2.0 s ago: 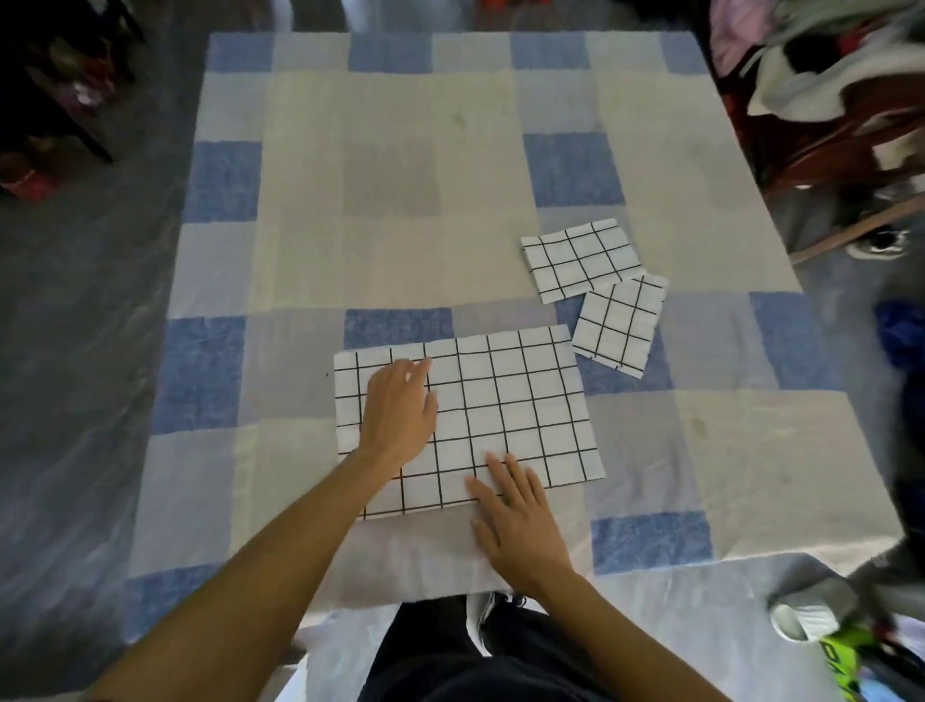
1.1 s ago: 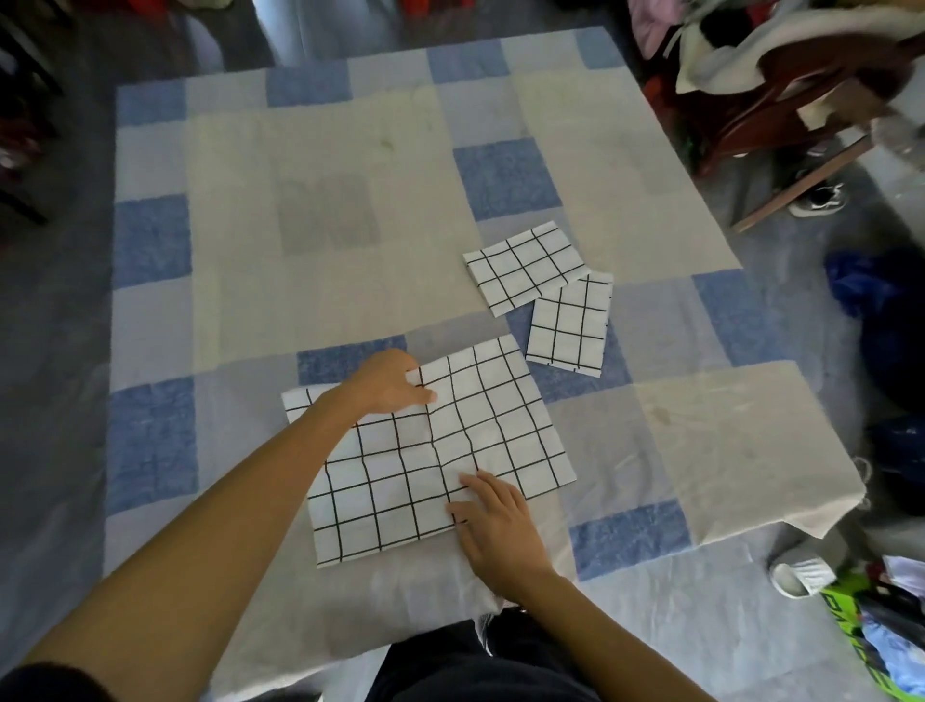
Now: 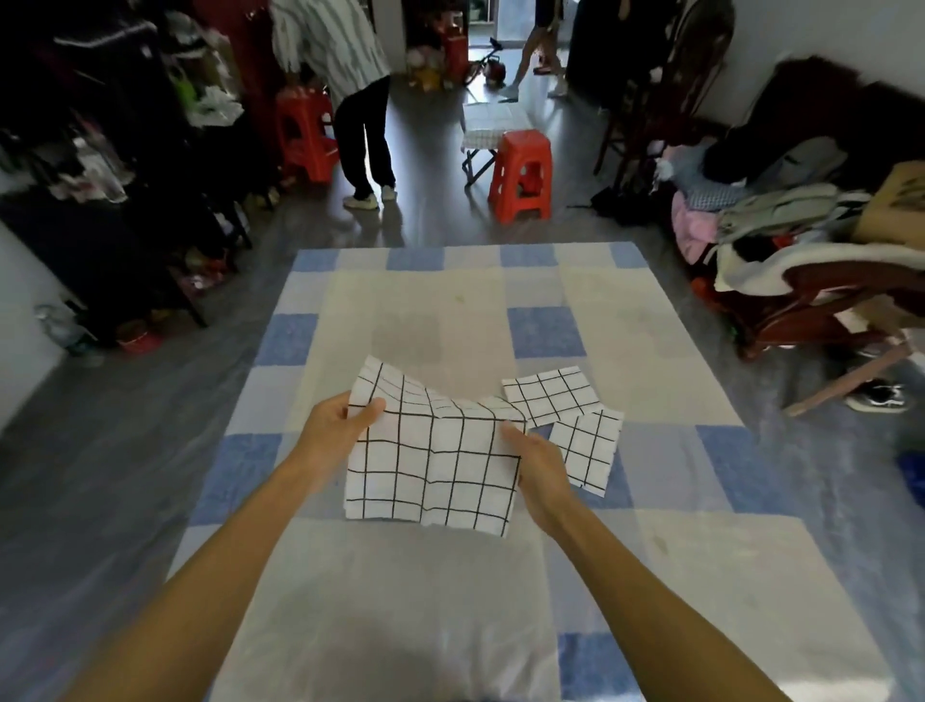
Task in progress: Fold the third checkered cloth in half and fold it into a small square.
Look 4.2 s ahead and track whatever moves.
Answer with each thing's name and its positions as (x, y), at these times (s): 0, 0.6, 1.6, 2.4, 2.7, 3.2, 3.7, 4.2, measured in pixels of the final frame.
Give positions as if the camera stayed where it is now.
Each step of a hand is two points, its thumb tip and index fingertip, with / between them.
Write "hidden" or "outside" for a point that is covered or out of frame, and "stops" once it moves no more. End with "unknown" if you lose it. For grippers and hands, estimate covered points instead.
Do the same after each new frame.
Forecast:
white checkered cloth: (435, 456) (467, 418) (497, 436) (482, 414) (486, 416) (490, 408) (490, 420) (490, 410)
left hand: (383, 400)/(385, 397) (382, 406)/(383, 391) (487, 372)/(498, 363) (459, 363)/(467, 367) (446, 384)/(451, 394) (421, 396)/(422, 418) (470, 385)/(466, 396) (424, 412)/(423, 424)
right hand: (501, 427)/(494, 433) (541, 372)/(537, 368) (492, 365)/(494, 361) (476, 337)/(476, 346) (504, 332)/(506, 352) (540, 329)/(552, 366) (490, 360)/(490, 375) (523, 335)/(522, 351)

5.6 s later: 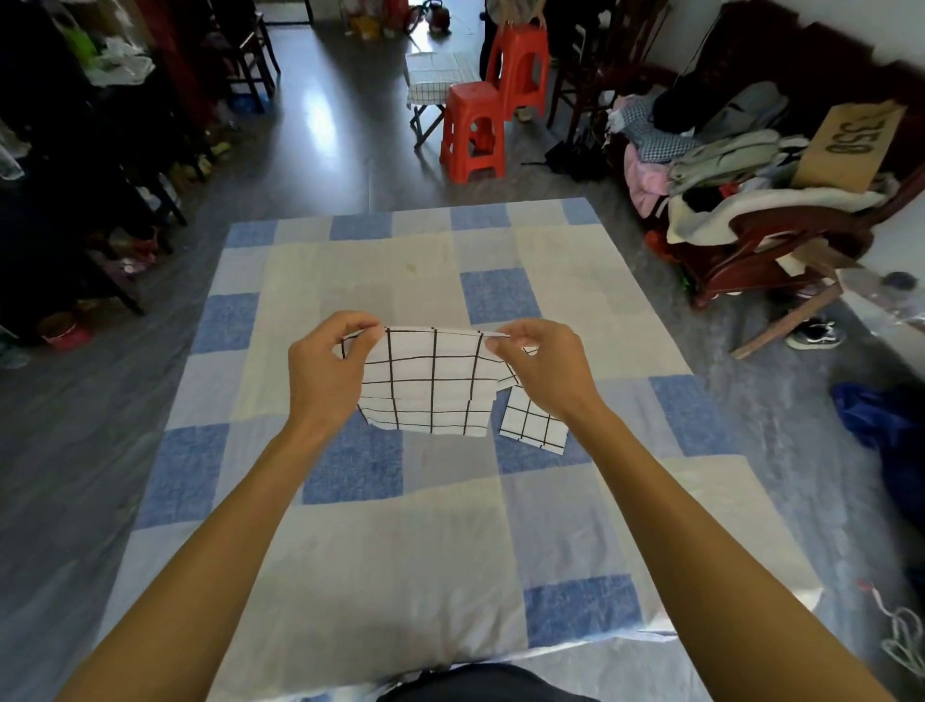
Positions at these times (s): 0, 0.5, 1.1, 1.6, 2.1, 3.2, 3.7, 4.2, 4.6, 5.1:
white checkered cloth: (431, 379) (449, 378) (465, 371) (468, 377) (463, 379) (462, 398) (455, 398) (451, 418) (458, 400) (447, 403)
left hand: (375, 328)/(378, 320) (379, 338)/(388, 323) (389, 355)/(389, 342) (405, 362)/(409, 357) (389, 356)/(398, 352) (425, 342)/(431, 343) (430, 340)/(435, 333) (422, 348)/(430, 346) (419, 371)/(426, 365) (393, 389)/(399, 392)
right hand: (490, 336)/(494, 335) (496, 327)/(502, 326) (500, 322)/(506, 324) (503, 327)/(509, 328) (508, 325)/(514, 329) (469, 339)/(468, 341) (442, 334)/(437, 333) (450, 325)/(447, 322) (451, 312)/(450, 315) (473, 306)/(472, 311)

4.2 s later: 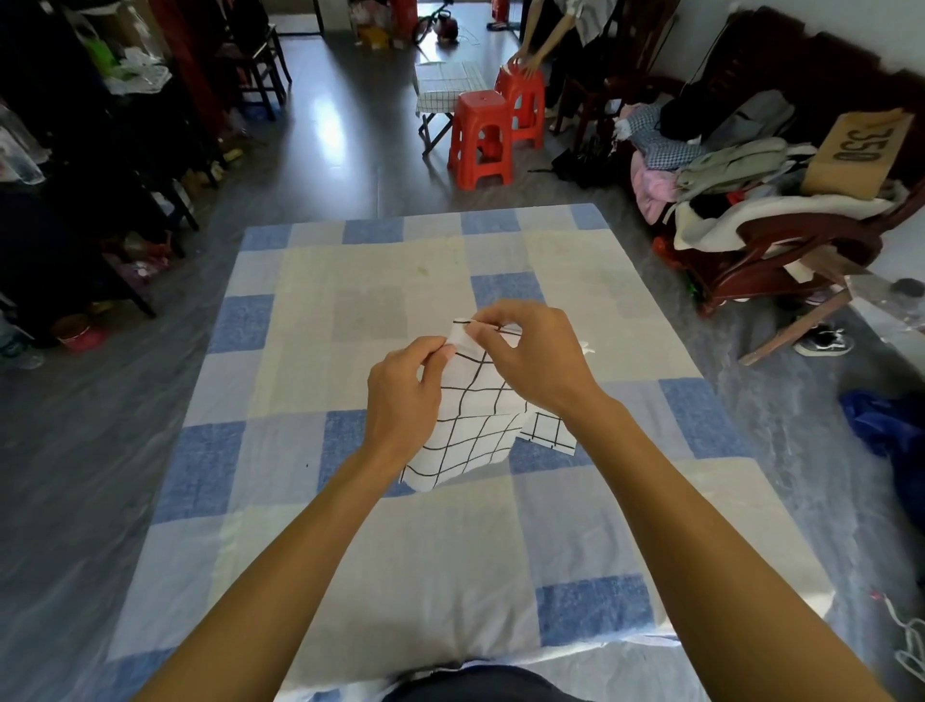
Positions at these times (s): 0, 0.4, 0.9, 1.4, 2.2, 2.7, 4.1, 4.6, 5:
white checkered cloth: (470, 412) (476, 396) (465, 399) (477, 384) (480, 374) (445, 402) (428, 500) (446, 537) (452, 555)
left hand: (442, 344)/(449, 344) (438, 367)/(445, 362) (413, 383)/(417, 388) (440, 379)/(422, 351) (436, 360)/(433, 340) (432, 325)/(437, 328) (356, 540)/(363, 544) (369, 576)/(379, 569) (404, 564)/(413, 541)
right hand: (470, 322)/(467, 319) (471, 309)/(470, 313) (492, 304)/(490, 309) (487, 309)/(483, 319) (483, 313)/(482, 319) (436, 333)/(435, 334) (498, 539)/(495, 531) (521, 589)/(511, 582) (530, 609)/(515, 601)

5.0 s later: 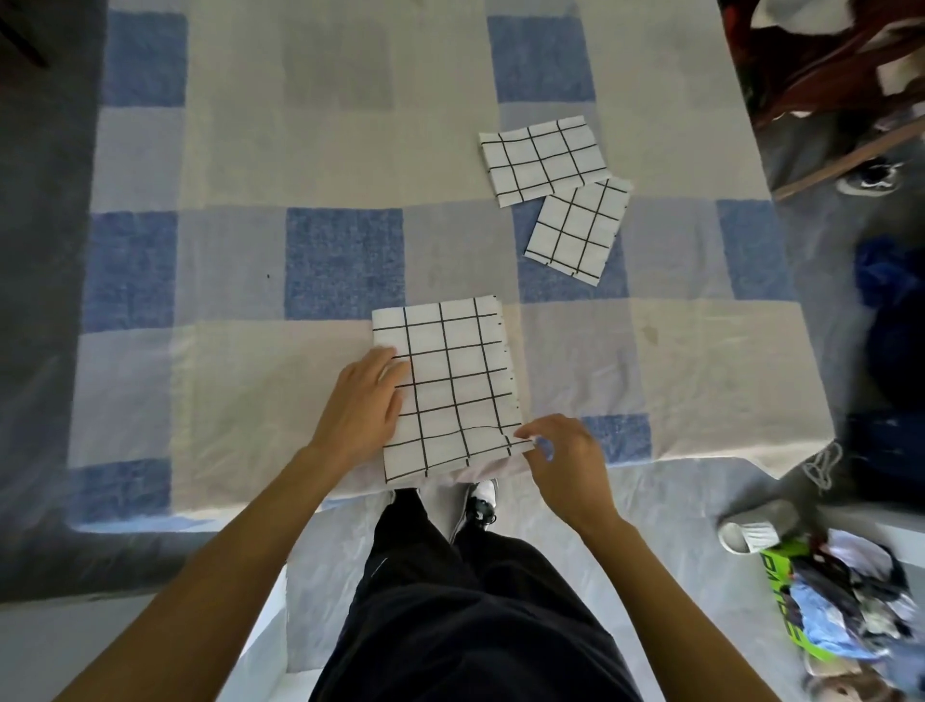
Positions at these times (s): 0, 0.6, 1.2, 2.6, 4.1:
white checkered cloth: (448, 388) (446, 369) (442, 340) stops
left hand: (393, 393)/(403, 370) (395, 430)/(400, 397) (387, 361)/(392, 349) (418, 382)/(407, 345) (420, 386)/(394, 340)
right hand: (530, 445)/(515, 437) (521, 409)/(518, 395) (493, 354)/(511, 373) (442, 380)/(447, 346) (497, 407)/(514, 361)

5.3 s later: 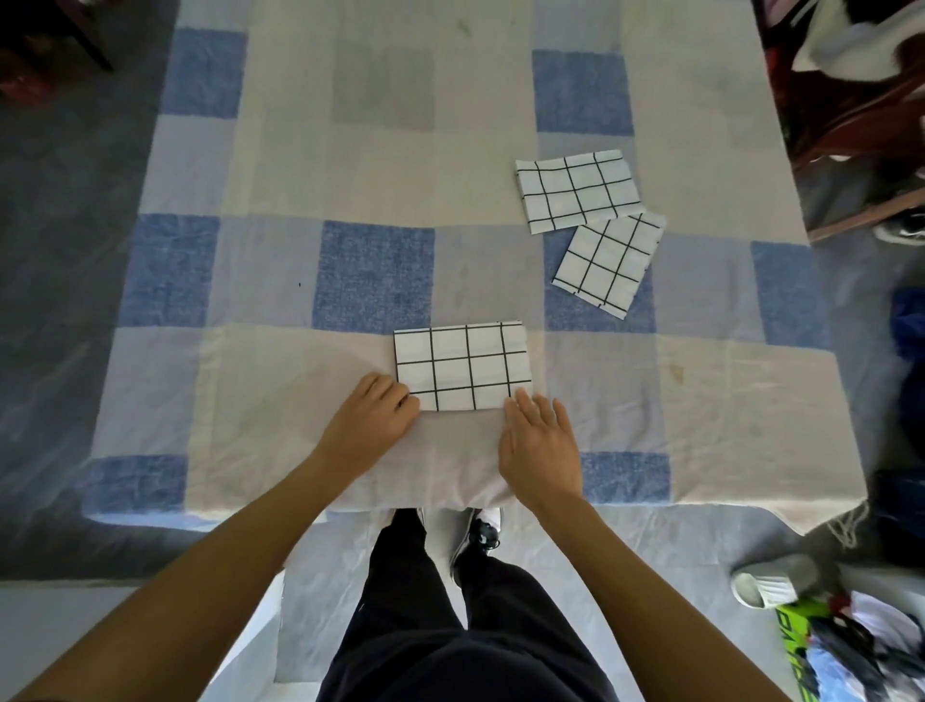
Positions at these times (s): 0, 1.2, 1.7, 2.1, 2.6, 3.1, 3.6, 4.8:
white checkered cloth: (462, 366) (462, 353) (472, 344) (419, 299) (325, 244) (284, 28) (334, 199) (322, 228)
left hand: (395, 401)/(397, 406) (440, 354)/(436, 359) (455, 325)/(446, 335) (347, 273)/(350, 282) (227, 171)/(234, 180) outside (285, 231)/(282, 236) (468, 216)/(486, 202)
right hand: (510, 433)/(512, 407) (497, 343)/(489, 347) (492, 295)/(487, 297) (463, 237)/(452, 239) (361, 180)/(368, 176) outside (378, 234)/(380, 233) (526, 232)/(539, 233)

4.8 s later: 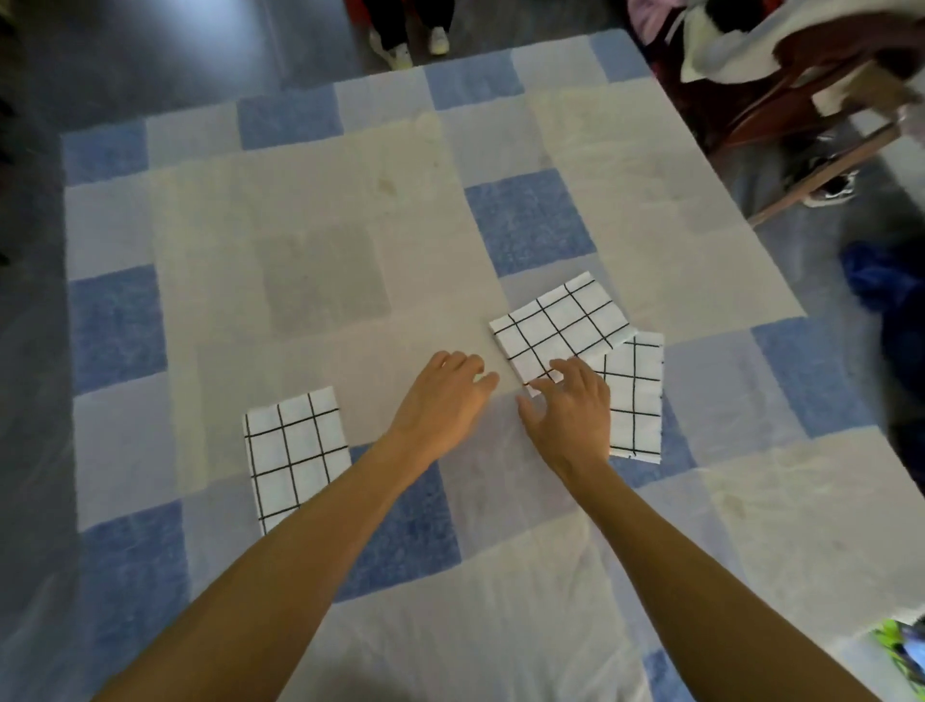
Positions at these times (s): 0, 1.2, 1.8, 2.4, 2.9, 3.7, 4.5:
white checkered cloth: (561, 330) (463, 332) (433, 400) (457, 413) stops
white checkered cloth: (630, 397) (630, 397) (630, 397) (630, 397) (630, 397) (621, 388) (589, 370)
left hand: (461, 407)/(477, 388) (448, 369)/(442, 375) (403, 464)/(402, 474) (424, 492)/(426, 499) (448, 510)/(458, 473) (561, 448)/(567, 450) (568, 446)/(571, 451)
right hand: (526, 399)/(539, 393) (509, 382)/(509, 382) (490, 444)/(492, 440) (519, 462)/(519, 459) (539, 467)/(545, 456) (640, 460)/(644, 458) (650, 420)/(650, 420)

